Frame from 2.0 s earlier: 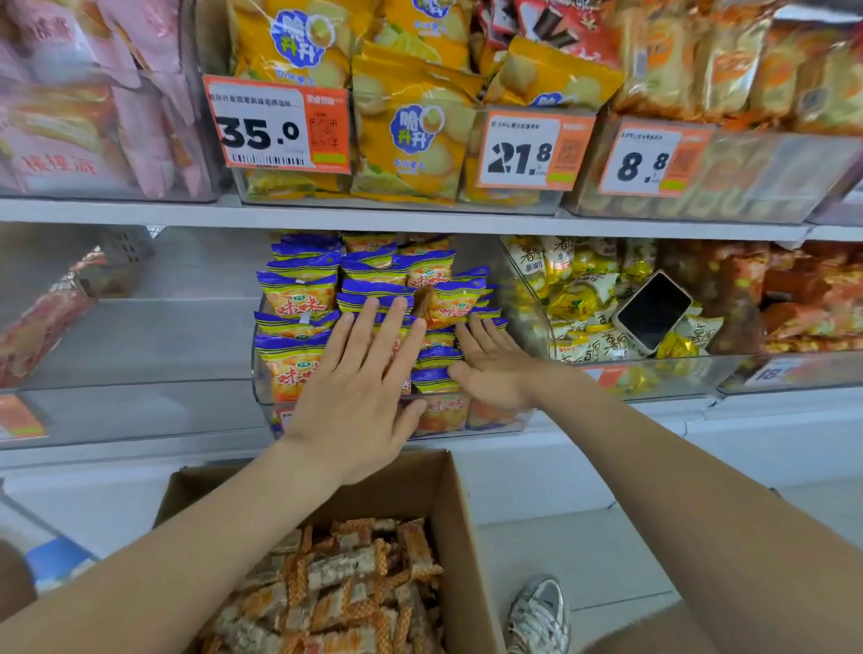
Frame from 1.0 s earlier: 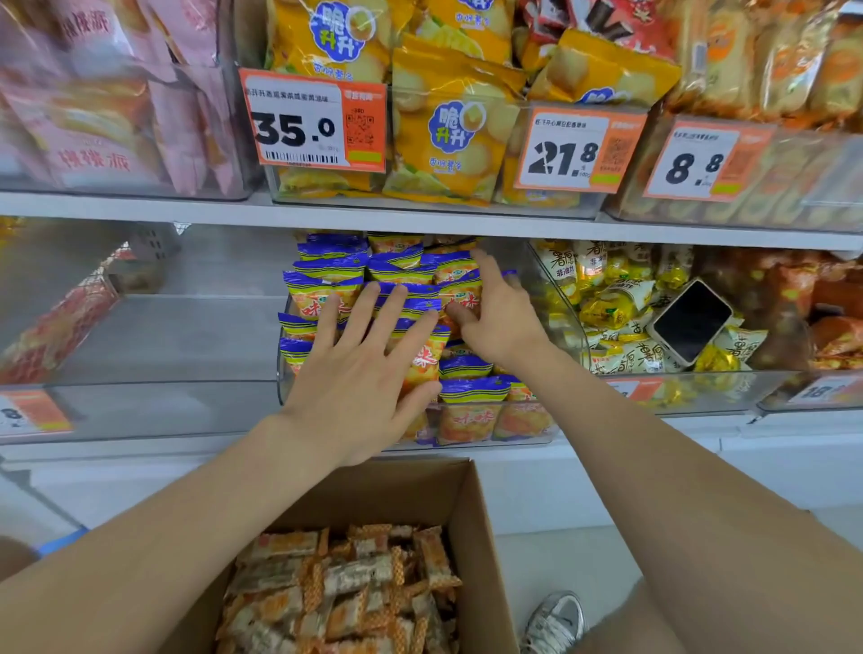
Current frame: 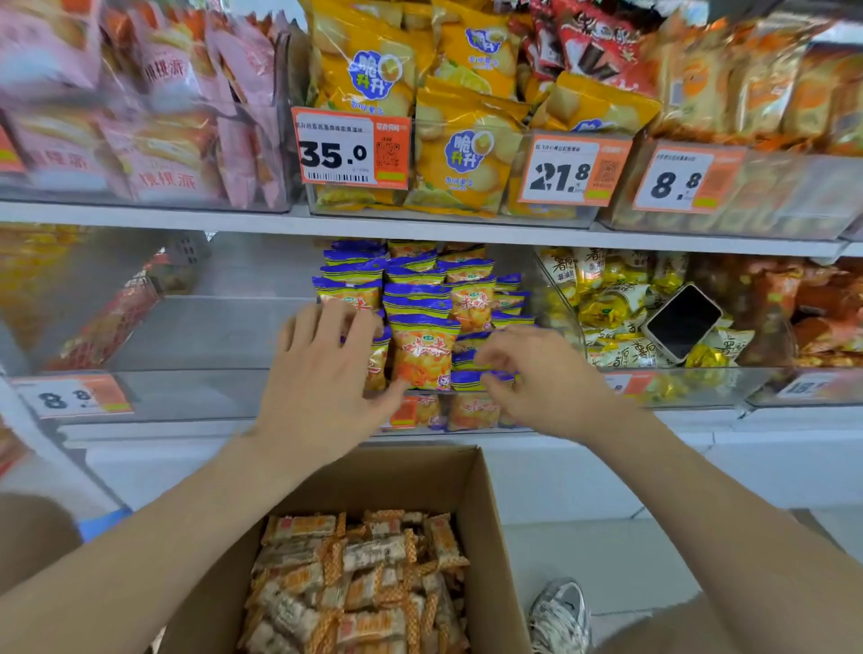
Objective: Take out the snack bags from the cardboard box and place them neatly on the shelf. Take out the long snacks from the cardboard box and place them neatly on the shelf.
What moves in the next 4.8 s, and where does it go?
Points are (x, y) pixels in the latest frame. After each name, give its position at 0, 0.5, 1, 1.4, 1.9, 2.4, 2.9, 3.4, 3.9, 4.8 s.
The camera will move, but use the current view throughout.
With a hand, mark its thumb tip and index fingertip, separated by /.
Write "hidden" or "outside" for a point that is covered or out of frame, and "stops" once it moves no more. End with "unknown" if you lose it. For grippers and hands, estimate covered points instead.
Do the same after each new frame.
clear bin of blue-and-yellow snack bags: (434, 367) (431, 353) (433, 346) (455, 338) stops
orange-and-white snack bar: hidden hidden hidden hidden hidden hidden hidden hidden (209, 572) (173, 536)
left hand: (399, 380)/(369, 338) (352, 381)/(329, 351) (356, 388)/(331, 343) (296, 424)/(275, 379) (185, 417)/(167, 363) (51, 396)/(102, 370) (70, 429)/(124, 400) (96, 503)/(108, 477) (149, 607)/(179, 570) (86, 585)/(100, 545)
right hand: (485, 375)/(477, 361) (488, 383)/(492, 375) (496, 396)/(494, 380) (351, 410)/(353, 402) (289, 396)/(275, 380) (258, 375)/(237, 356) (249, 399)/(245, 394) (120, 420)/(119, 425) (252, 559)/(246, 561) (196, 520)/(189, 550)

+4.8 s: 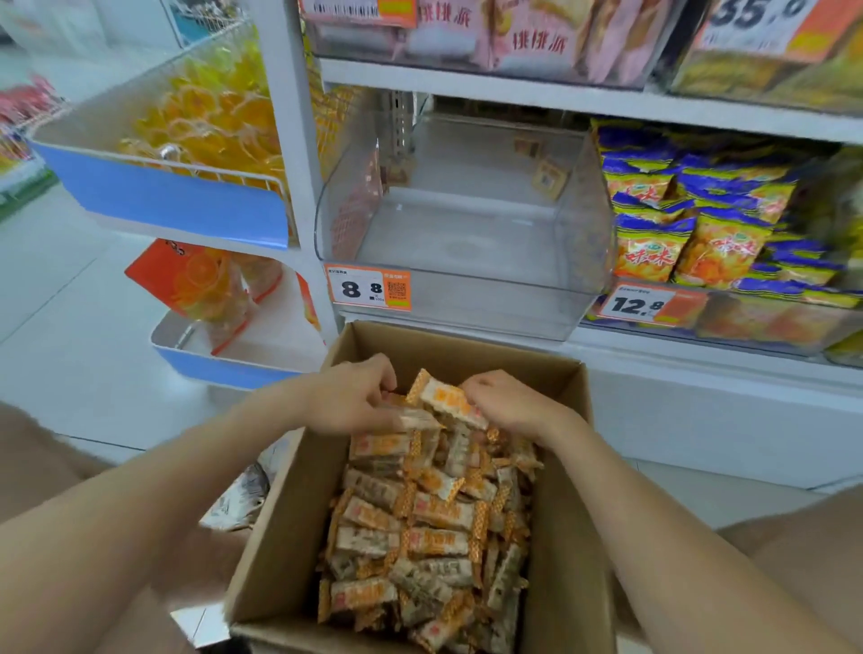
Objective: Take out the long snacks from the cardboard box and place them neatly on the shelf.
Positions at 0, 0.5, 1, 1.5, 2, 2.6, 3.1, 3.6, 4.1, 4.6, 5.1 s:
orange-and-white snack bar: (449, 401) (470, 232) (466, 209) (495, 161) (434, 209) (436, 217) (411, 205) (406, 202) (405, 198) (412, 203) (412, 203)
orange-and-white snack bar: (411, 418) (445, 289) (445, 244) (441, 249) (434, 191) (438, 206) (414, 195) (407, 190) (407, 186) (414, 190) (414, 190)
left hand: (407, 423)/(398, 394) (438, 267)/(425, 261) (451, 198)/(438, 212) (446, 216)/(426, 204) (418, 188)/(409, 185) (427, 279)/(425, 267) (424, 279)/(441, 258) (379, 234)/(373, 238) (376, 237)/(371, 239) (411, 403)/(402, 407) (378, 495)/(403, 466)
right hand: (465, 392)/(462, 415) (479, 246)/(478, 236) (455, 228)/(463, 215) (489, 169)/(512, 109) (457, 198)/(464, 198) (453, 222)/(450, 194) (430, 212)/(427, 192) (437, 203)/(440, 193) (431, 190)/(442, 178) (452, 400)/(473, 412) (463, 497)/(430, 474)

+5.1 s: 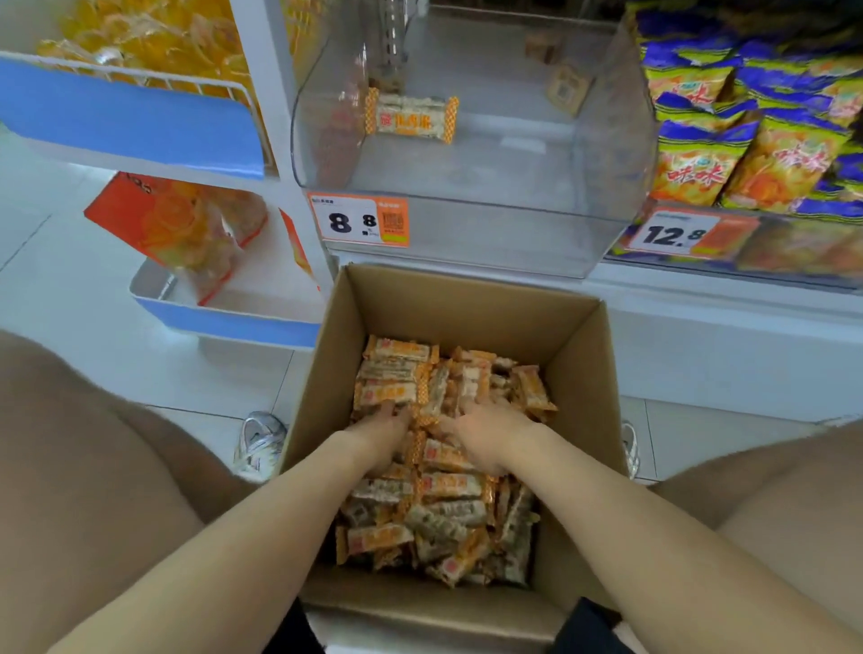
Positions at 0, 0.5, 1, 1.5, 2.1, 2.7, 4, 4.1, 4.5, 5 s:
pair of orange-and-white snack bars: hidden (469, 425) (483, 411) (483, 370) (439, 265) (468, 138) (407, 137) (408, 139) (407, 139) (403, 133)
left hand: (384, 444)/(408, 415) (374, 458)/(383, 456) (437, 494)/(440, 456) (473, 417)/(473, 377) (439, 262)/(443, 227) (356, 130)/(332, 86) (359, 137)/(304, 84) (360, 130)/(305, 85) (359, 135)/(300, 87) (432, 359)/(433, 351)
right hand: (473, 445)/(438, 422) (501, 431)/(481, 408) (530, 413)/(524, 412) (519, 381)/(494, 358) (482, 271)/(456, 218) (476, 146)/(490, 135) (417, 128)/(430, 110) (419, 128)/(432, 117) (433, 116)/(438, 105) (487, 345)/(474, 363)

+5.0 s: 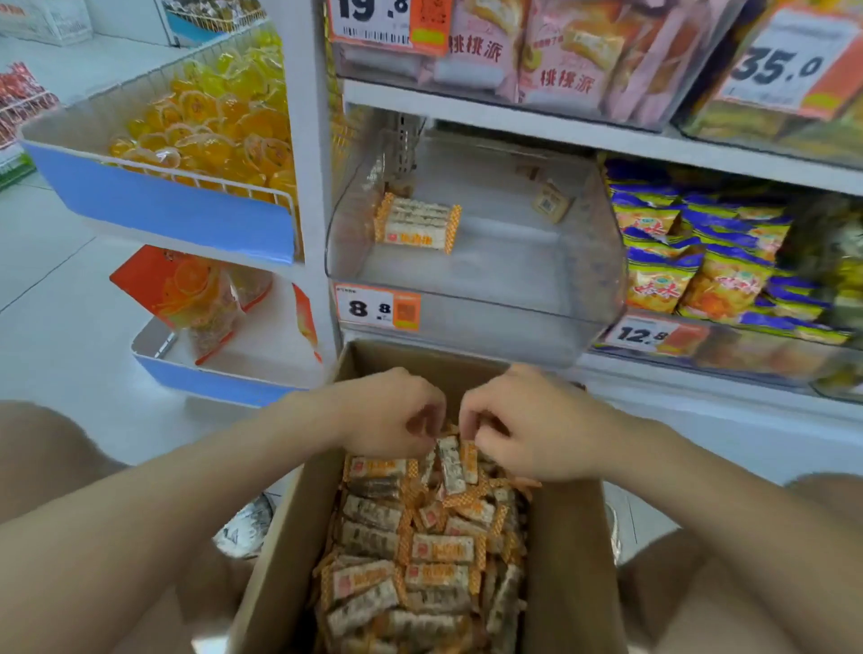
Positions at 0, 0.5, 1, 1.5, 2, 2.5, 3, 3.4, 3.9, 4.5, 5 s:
pair of orange-and-white snack bars: hidden hidden (436, 557) (466, 505) (470, 419) (474, 235) (415, 251) (397, 240) (399, 245) (412, 246) (412, 246)
left hand: (433, 436)/(434, 428) (425, 542)/(436, 524) (407, 553)/(413, 544) (415, 506)/(440, 496) (453, 441)/(459, 401) (400, 248)/(379, 195) (344, 230)/(345, 212) (346, 238)/(354, 215) (352, 235)/(361, 217) (401, 345)/(398, 338) (397, 463)/(407, 447)
right hand: (485, 427)/(473, 442) (494, 531)/(494, 539) (467, 571)/(482, 542) (511, 478)/(494, 482) (494, 425)/(509, 414) (492, 258)/(495, 219) (421, 259)/(431, 239) (408, 243)/(423, 226) (405, 243)/(418, 225) (450, 339)/(443, 349) (494, 471)/(499, 488)

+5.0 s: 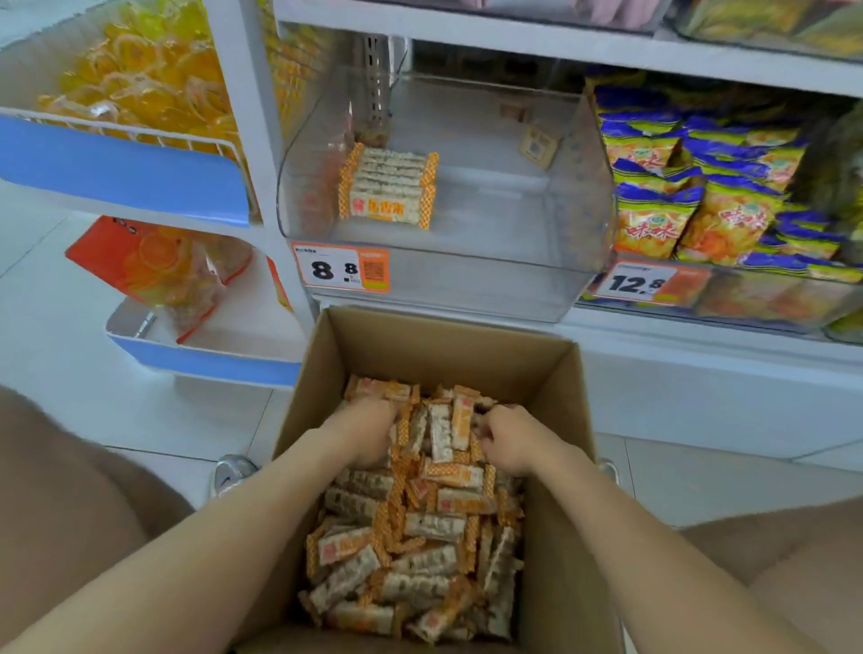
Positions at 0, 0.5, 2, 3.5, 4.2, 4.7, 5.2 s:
pair of orange-and-white snack bars: hidden hidden (408, 277) (387, 224) (379, 220) stops
left hand: (383, 432)/(394, 415) (384, 417)/(384, 391) (384, 279)/(389, 243) (320, 230)/(294, 171) (326, 230)/(296, 174) (379, 419)/(387, 410) (359, 475)/(365, 473)
right hand: (484, 435)/(490, 451) (446, 442)/(441, 415) (417, 302)/(409, 245) (390, 239)/(428, 181) (380, 226)/(430, 167) (427, 411)/(453, 418) (448, 438)/(450, 449)

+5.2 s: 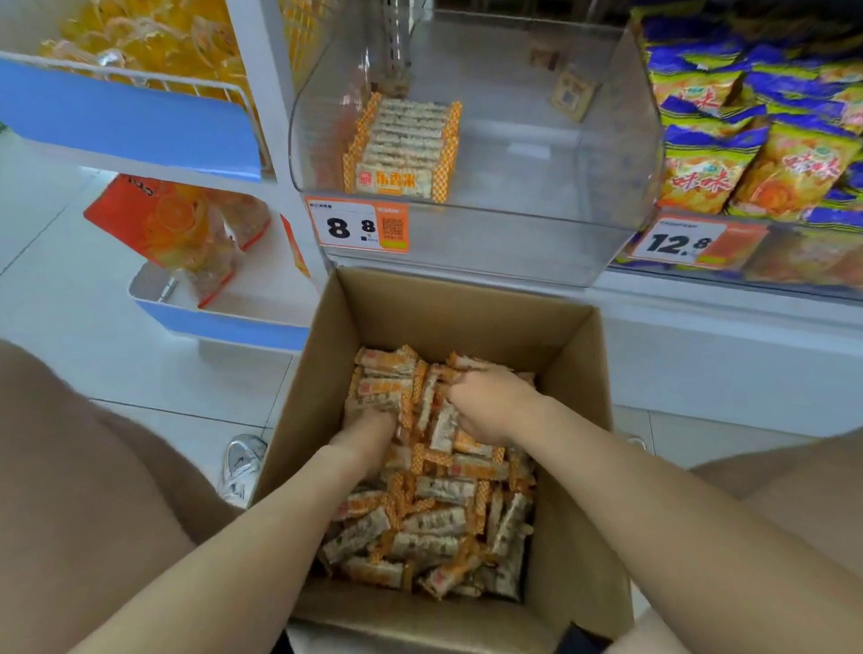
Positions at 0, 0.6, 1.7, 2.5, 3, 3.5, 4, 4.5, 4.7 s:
pair of orange-and-white snack bars: (442, 425) (437, 398) (420, 230) (424, 156) (387, 194) stops
left hand: (377, 440)/(383, 438) (389, 433)/(397, 406) (350, 190)/(383, 206) (304, 95)/(284, 91) (322, 171)/(305, 120) (323, 172)/(304, 120) (402, 395)/(411, 387) (419, 433)/(427, 427) (442, 458)/(440, 455)
right hand: (468, 405)/(469, 417) (465, 402)/(464, 376) (459, 230)/(455, 198) (434, 160)/(442, 126) (392, 200)/(416, 173) (382, 161)/(408, 147) (471, 397)/(501, 408) (482, 443)/(488, 436) (492, 447)/(484, 437)

